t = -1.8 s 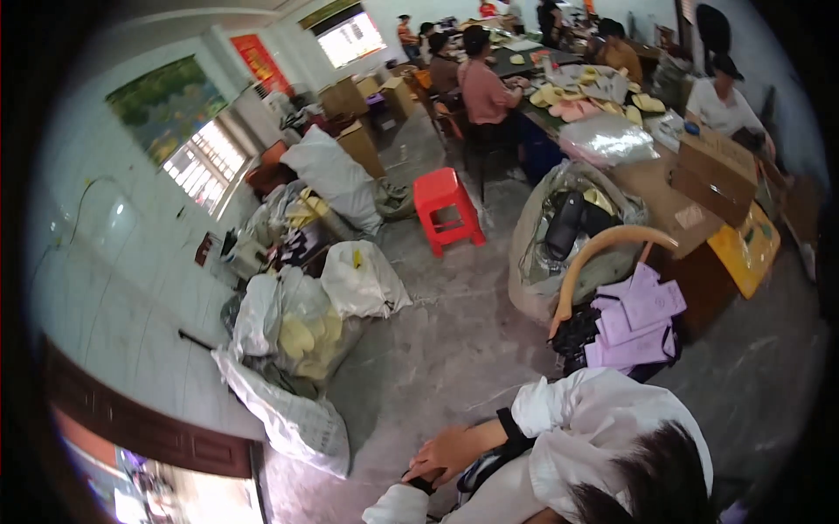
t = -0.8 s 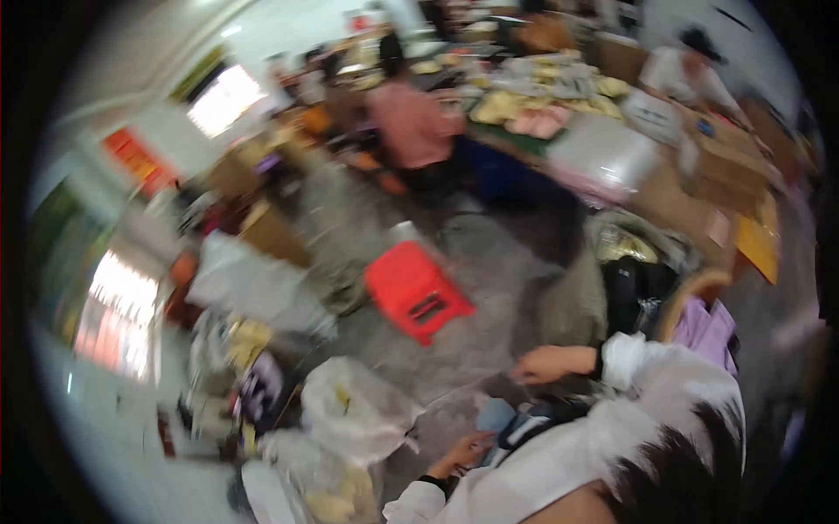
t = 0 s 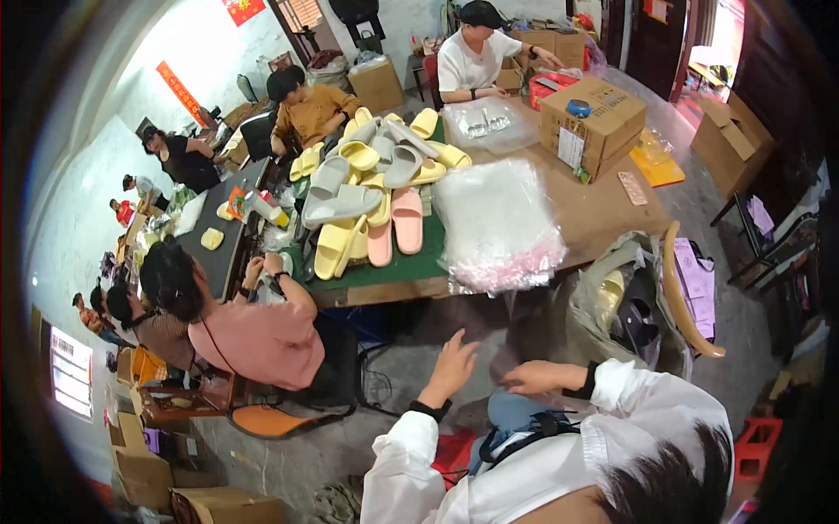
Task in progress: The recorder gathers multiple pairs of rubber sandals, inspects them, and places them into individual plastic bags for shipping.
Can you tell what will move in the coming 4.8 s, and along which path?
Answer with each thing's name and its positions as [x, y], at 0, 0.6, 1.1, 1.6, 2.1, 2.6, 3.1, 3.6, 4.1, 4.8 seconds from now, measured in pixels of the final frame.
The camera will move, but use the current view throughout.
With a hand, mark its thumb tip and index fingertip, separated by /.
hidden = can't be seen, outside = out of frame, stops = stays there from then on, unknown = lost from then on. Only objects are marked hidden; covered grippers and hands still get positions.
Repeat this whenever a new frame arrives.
grey rubber sandal: [325, 187] [325, 187] [327, 194] [346, 149] [460, 195] [485, 206] [501, 202] [496, 196] [484, 202] [515, 220]
grey rubber sandal: [349, 203] [349, 203] [355, 212] [385, 179] [504, 204] [512, 217] [529, 205] [527, 196] [524, 194] [519, 199]
left hand: [474, 359]/[475, 345] [352, 214]/[326, 212] [341, 209]/[337, 203] [361, 187]/[359, 174] [475, 206]/[485, 208] [476, 219]/[486, 226] [493, 266]/[494, 264] [478, 284]/[493, 277] [479, 285]/[490, 278] [491, 267]/[499, 255]
right hand: [510, 395]/[501, 384] [463, 272]/[460, 256] [483, 276]/[485, 263] [477, 269]/[480, 261] [511, 245]/[510, 229] [509, 240]/[523, 231] [540, 221]/[550, 211] [511, 220]/[515, 210] [497, 210]/[507, 207] [528, 222]/[527, 214]

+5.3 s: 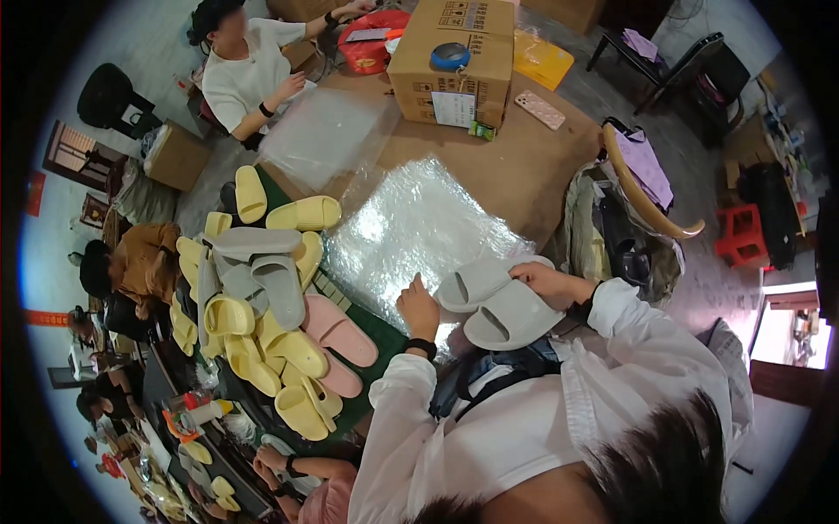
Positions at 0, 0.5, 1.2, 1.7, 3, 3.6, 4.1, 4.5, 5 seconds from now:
grey rubber sandal: [513, 317] [491, 298] [417, 261] [399, 251] [476, 209] [530, 203] stops
grey rubber sandal: [486, 280] [487, 249] [447, 221] [433, 213] [502, 183] [549, 173] stops
clear plastic bag: [417, 242] [404, 248] [410, 235] [426, 253] [485, 207] [544, 191] stops
left hand: [425, 295]/[422, 281] [423, 288]/[415, 265] [443, 294]/[420, 276] [444, 322]/[428, 290] [458, 306]/[453, 287] [460, 304]/[453, 293] [368, 306]/[355, 299] [252, 327]/[238, 340] [247, 339]/[242, 332]
right hand: [514, 291]/[505, 287] [497, 277]/[493, 263] [452, 249]/[454, 241] [424, 234]/[427, 225] [555, 195]/[536, 174] [495, 240]/[481, 240] [476, 297]/[464, 294] [484, 298]/[471, 296] [481, 302]/[469, 294]

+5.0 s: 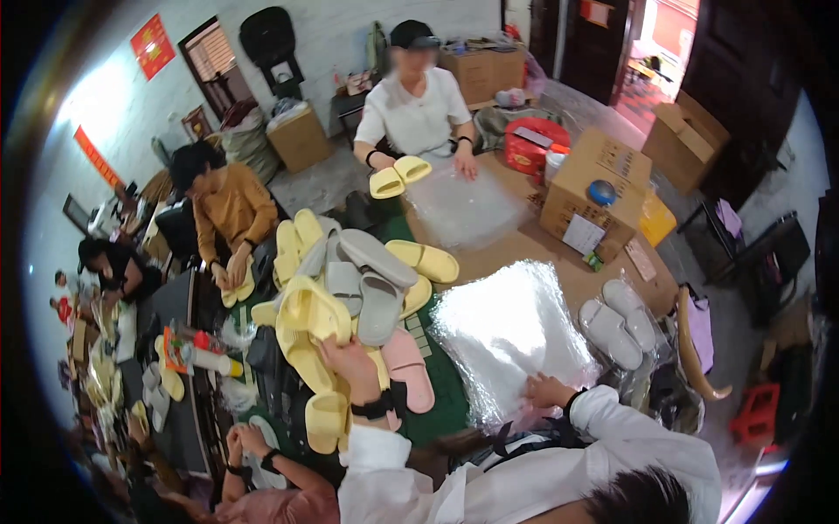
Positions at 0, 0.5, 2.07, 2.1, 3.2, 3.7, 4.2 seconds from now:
yellow rubber sandal: [315, 312] [380, 317] [548, 344] [547, 344] [569, 337] [550, 335] [581, 331]
yellow rubber sandal: [307, 356] [327, 284] [504, 347] [503, 347] [502, 351] [505, 345] [548, 362]
left hand: [330, 335]/[326, 325] [406, 383]/[361, 361] [535, 392]/[525, 372] [535, 394]/[525, 374] [506, 391]/[499, 375] [500, 405]/[499, 391] [523, 414]/[524, 399]
right hand: [531, 402]/[523, 392] [521, 405]/[519, 397] [554, 358]/[548, 354] [550, 361]/[548, 354] [549, 343]/[544, 345] [512, 355]/[513, 344] [561, 364]/[557, 353]

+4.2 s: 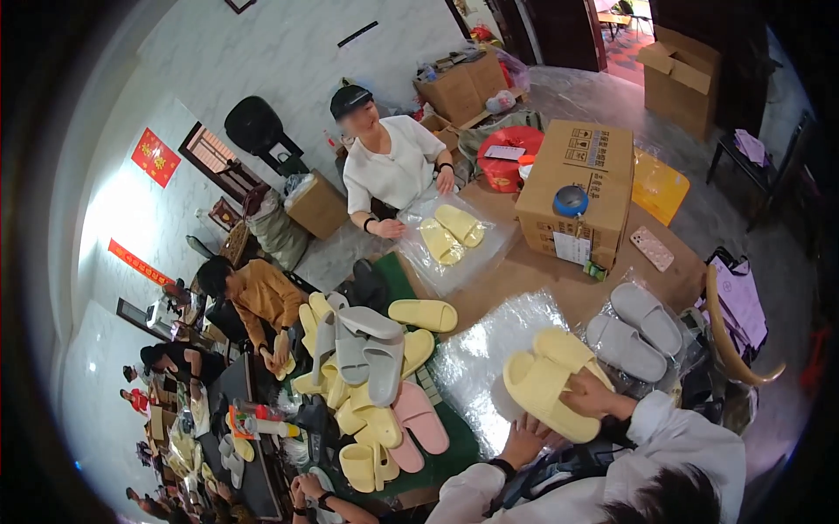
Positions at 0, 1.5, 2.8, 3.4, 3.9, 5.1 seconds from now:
yellow rubber sandal: [573, 363] [587, 387] [610, 360] [649, 306] [642, 315] [642, 315]
yellow rubber sandal: [547, 396] [543, 416] [580, 397] [621, 343] [607, 349] [607, 349]
clear plastic bag: [505, 369] [499, 381] [603, 383] [641, 335] [628, 338] [628, 338]
left hand: [544, 440]/[546, 425] [534, 423]/[548, 397] [589, 440]/[607, 416] [558, 436]/[561, 421] [479, 433]/[475, 416] [319, 429]/[315, 425]
right hand: [561, 396]/[558, 383] [557, 426]/[561, 414] [645, 353]/[626, 352] [684, 324]/[679, 323] [551, 406]/[551, 394] [519, 427]/[519, 410]

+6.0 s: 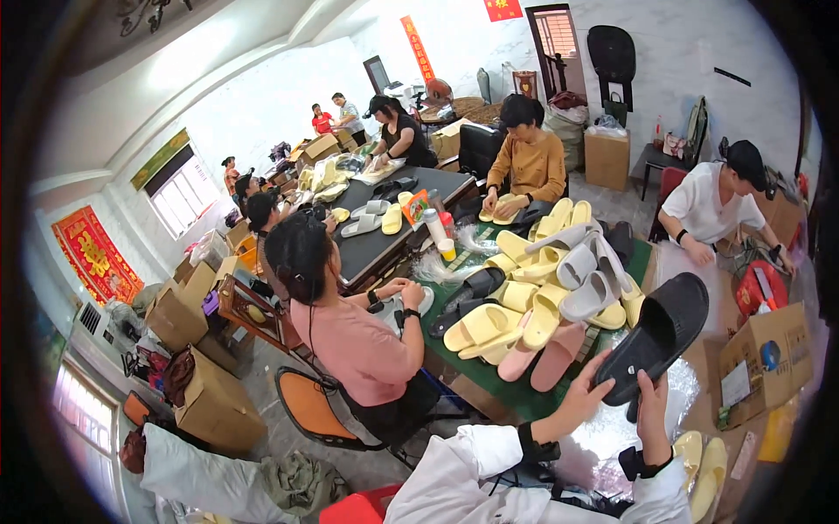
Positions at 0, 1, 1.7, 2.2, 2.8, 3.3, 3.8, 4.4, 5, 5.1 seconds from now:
black rubber sandal: [655, 334] [654, 414] [653, 403] [652, 410] stops
black rubber sandal: [631, 360] [599, 419] [609, 406] [609, 406] [609, 406] [609, 406] [609, 406] [610, 406] [607, 411] [606, 412]
left hand: [611, 378]/[609, 348] [594, 427]/[599, 417] [627, 459]/[638, 444] [631, 455]/[642, 446] [635, 483]/[649, 470] [600, 469]/[617, 457] [567, 448]/[583, 439] [577, 449]/[587, 445] [572, 452]/[587, 449] [571, 452]/[587, 449]
right hand: [641, 375]/[647, 354] [659, 434]/[663, 414] [645, 383]/[653, 368] [611, 390]/[611, 373] [632, 407]/[634, 396] [566, 455]/[568, 429] [549, 435]/[550, 411] [587, 421]/[590, 406] [624, 430]/[634, 417] [623, 430]/[634, 418]

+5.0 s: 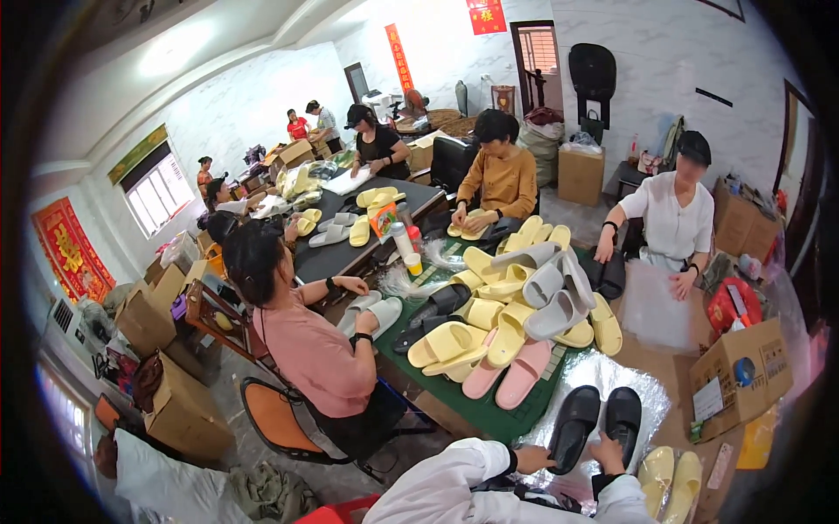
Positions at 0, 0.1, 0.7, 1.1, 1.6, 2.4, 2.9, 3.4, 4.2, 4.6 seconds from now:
black rubber sandal: [621, 426] [622, 425] [620, 423] [615, 425] [628, 464] [610, 466] [628, 455] [629, 466] [633, 457] [628, 434]
black rubber sandal: [573, 427] [572, 428] [573, 432] [573, 431] [599, 465] [570, 479] [583, 462] [582, 469] [597, 433] [586, 436]
clear plastic bag: hidden hidden hidden hidden [598, 408] [608, 405] [621, 410] [615, 426] [620, 423] [611, 430]
left hand: [539, 467]/[554, 464] [538, 467]/[554, 463] [529, 471]/[545, 464] [532, 474]/[543, 468] [538, 474]/[555, 467] [569, 431]/[584, 421] [570, 452]/[591, 448] [573, 432]/[587, 419] [574, 468]/[599, 462] [595, 442]/[605, 436]
right hand: [591, 445]/[602, 432] [591, 445]/[601, 433] [596, 427]/[602, 428] [585, 433]/[593, 429] [612, 479]/[616, 477] [576, 488]/[580, 489] [581, 460]/[590, 457] [584, 464]/[592, 461] [582, 460]/[597, 455] [589, 440]/[598, 431]

